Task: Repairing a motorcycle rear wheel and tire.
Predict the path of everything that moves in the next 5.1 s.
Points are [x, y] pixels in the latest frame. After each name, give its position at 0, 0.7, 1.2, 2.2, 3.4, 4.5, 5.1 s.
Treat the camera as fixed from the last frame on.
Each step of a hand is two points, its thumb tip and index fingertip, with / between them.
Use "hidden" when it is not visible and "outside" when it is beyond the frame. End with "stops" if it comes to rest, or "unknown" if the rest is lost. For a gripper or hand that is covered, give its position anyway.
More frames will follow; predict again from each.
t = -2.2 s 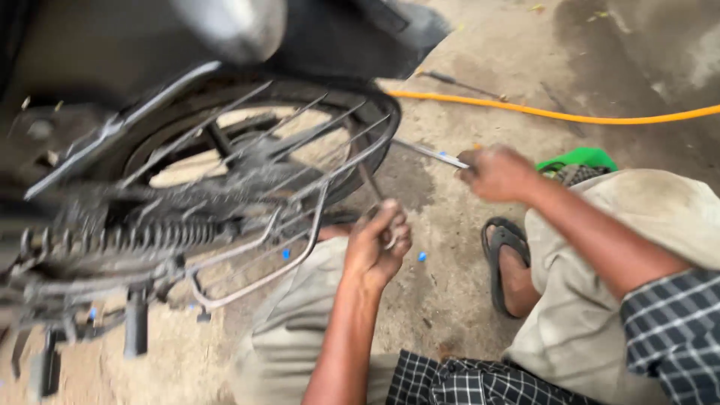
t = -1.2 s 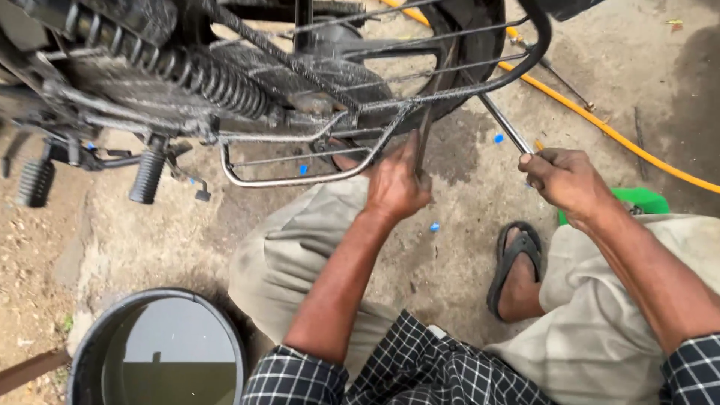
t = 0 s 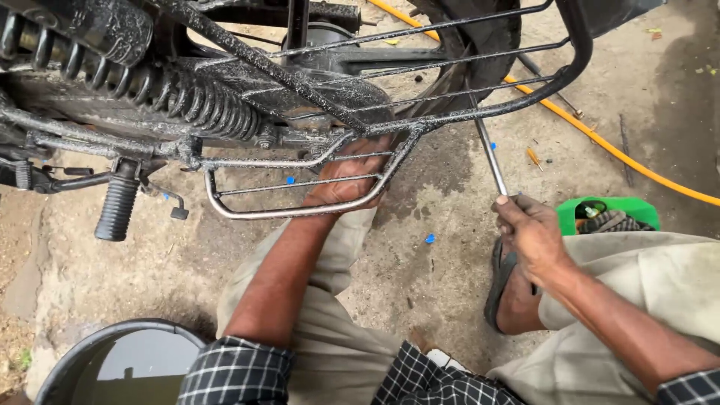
chrome tire lever: [491, 158] [455, 170] [437, 170] [424, 155] [469, 135] [466, 155] [459, 168]
rusty flat tire lever: [419, 110] [413, 102] [408, 105] [406, 121] [436, 98] [433, 112] [423, 112]
left hand: [380, 181]/[386, 134] [379, 180]/[380, 134] [374, 177]/[380, 132] [366, 162]/[364, 144] [421, 153]/[414, 148] [404, 149]/[404, 141] [407, 151]/[398, 144]
right hand: [499, 199]/[494, 210] [434, 198]/[439, 207] [408, 192]/[408, 203] [381, 168]/[376, 178] [451, 185]/[453, 200] [442, 201]/[451, 223] [453, 202]/[445, 206]

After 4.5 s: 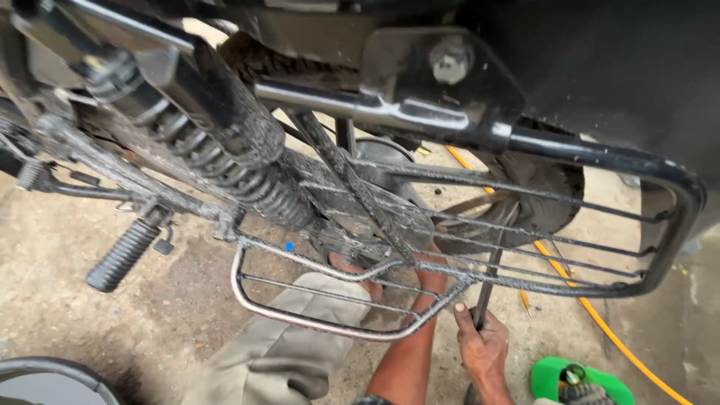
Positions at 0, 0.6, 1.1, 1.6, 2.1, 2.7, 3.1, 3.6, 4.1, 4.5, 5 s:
chrome tire lever: [493, 268] [483, 279] [526, 283] [575, 292] [578, 245] [542, 279] [554, 300] [498, 322] [484, 295] [524, 292] [558, 257]
rusty flat tire lever: [459, 209] [448, 201] [453, 205] [487, 177] stops
left hand: [424, 235]/[424, 226] [419, 231]/[411, 222] [418, 229]/[413, 222] [512, 243]/[471, 205] [522, 227]/[496, 194] [522, 230]/[497, 198] [556, 263]/[556, 266] [516, 269]/[513, 277] [500, 276]/[495, 283] [502, 250]/[483, 222] [510, 238]/[488, 194]
right hand: [460, 306]/[463, 330] [472, 311]/[461, 311] [527, 306]/[537, 316] [612, 331]/[614, 321] [630, 267]/[645, 267] [570, 314]/[578, 329] [577, 338]/[567, 359] [503, 344]/[483, 361] [429, 322]/[419, 306] [542, 350]/[534, 343] [604, 283]/[606, 279]

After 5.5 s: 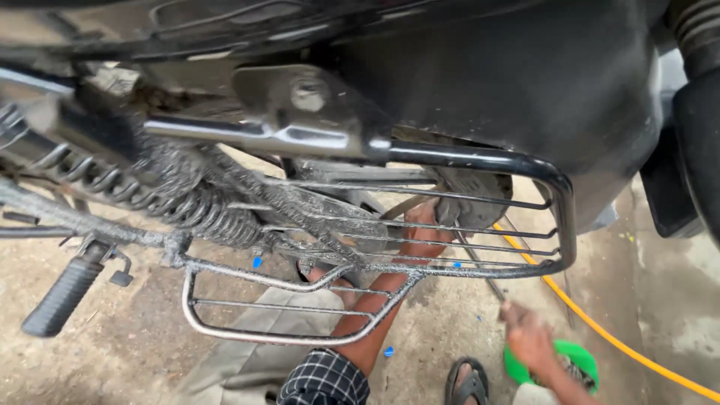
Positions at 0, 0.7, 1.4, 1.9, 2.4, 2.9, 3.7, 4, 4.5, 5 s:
chrome tire lever: [484, 273] [457, 294] [428, 274] [508, 263] [533, 231] [499, 252] [469, 287] [457, 290] [505, 267] [548, 238]
motorcycle rear wheel with tire: [332, 194] [332, 194] [354, 188] [345, 192] [346, 185] stops
left hand: [455, 225]/[443, 199] [474, 204]/[446, 180] [491, 222]/[460, 181] [487, 201]/[473, 178] [493, 222]/[467, 180] [489, 217]/[461, 174] [449, 170]/[458, 161] [457, 187]/[453, 169] [488, 231]/[465, 183] [481, 219]/[460, 183]
right hand: [515, 304]/[516, 307] [451, 315]/[442, 342] [412, 305]/[400, 300] [541, 306]/[534, 307] [576, 247]/[579, 244] [529, 282]/[529, 291] [473, 300]/[460, 325] [414, 285]/[399, 280] [531, 308]/[526, 309] [575, 251]/[577, 250]

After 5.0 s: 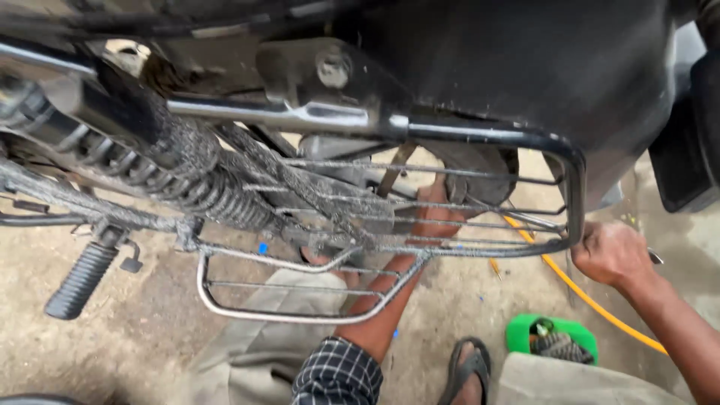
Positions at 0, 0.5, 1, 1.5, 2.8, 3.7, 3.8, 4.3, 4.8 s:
chrome tire lever: [546, 228] [489, 285] [446, 256] [439, 252] [500, 253] [429, 281] [427, 280] [483, 275] [496, 252]
motorcycle rear wheel with tire: [335, 174] [335, 174] [335, 174] [335, 174] [335, 174] [335, 174] [346, 185] [335, 179] [336, 179]
left hand: [478, 211]/[458, 176] [468, 205]/[460, 180] [462, 166]/[465, 167] [465, 180]/[463, 178] [451, 235]/[432, 205] [454, 206]/[452, 196] [455, 209]/[451, 200] [452, 240]/[433, 208] [456, 232]/[436, 207]
right hand: [573, 240]/[575, 239] [499, 295]/[488, 320] [437, 275]/[422, 284] [422, 269]/[418, 275] [517, 264]/[520, 262] [430, 287]/[414, 302] [414, 289]/[397, 288] [492, 301]/[483, 304] [515, 264]/[518, 266]

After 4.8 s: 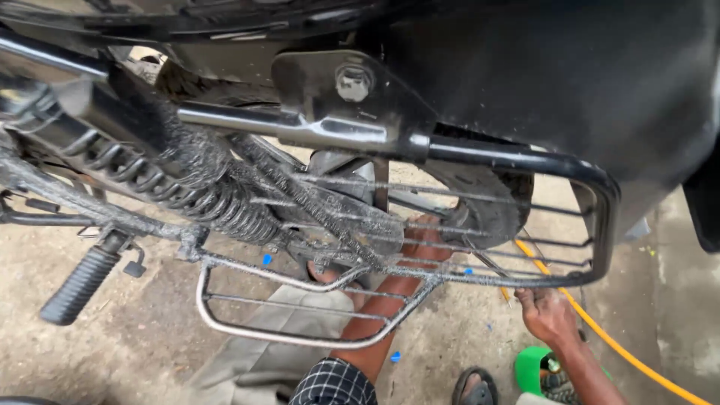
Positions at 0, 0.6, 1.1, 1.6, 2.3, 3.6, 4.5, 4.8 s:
chrome tire lever: [501, 272] [462, 295] [446, 270] [492, 286] [511, 265] [498, 288] [443, 292] [444, 266]
left hand: [460, 249]/[440, 221] [460, 241]/[451, 219] [455, 221]/[456, 213] [466, 226]/[466, 207] [471, 242]/[455, 204] [500, 238]/[479, 187] [507, 234]/[477, 176] [503, 248]/[476, 190]
right hand: [519, 286]/[523, 288] [462, 306]/[450, 319] [434, 285]/[435, 280] [504, 302]/[498, 311] [528, 275]/[527, 268] [511, 305]/[511, 311] [446, 295]/[432, 298] [434, 273]/[431, 269]

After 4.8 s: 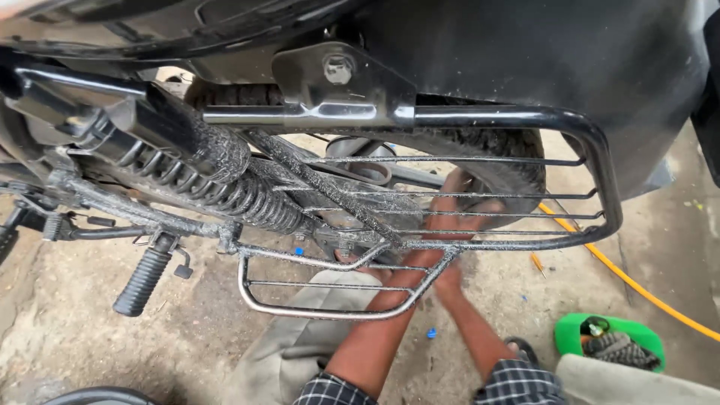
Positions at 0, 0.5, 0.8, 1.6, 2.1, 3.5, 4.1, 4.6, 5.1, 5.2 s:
chrome tire lever: [452, 247] [485, 267] [487, 267] [412, 241] [406, 278] [524, 279] [542, 229] [537, 231] [530, 241] [526, 239]
left hand: [503, 219]/[474, 167] [473, 241]/[442, 202] [481, 250]/[458, 213] [492, 231]/[454, 193] [526, 209]/[480, 174] [416, 266]/[407, 259] [476, 244]/[457, 214] [460, 206]/[455, 195] [447, 222]/[445, 205] [444, 223]/[442, 206]
right hand: [443, 255]/[440, 252] [496, 278]/[493, 284] [499, 272]/[496, 277] [417, 264]/[398, 264] [413, 269]/[396, 275] [517, 303]/[518, 285] [509, 240]/[550, 197] [511, 235]/[542, 201] [508, 222]/[526, 191] [507, 226]/[523, 197]

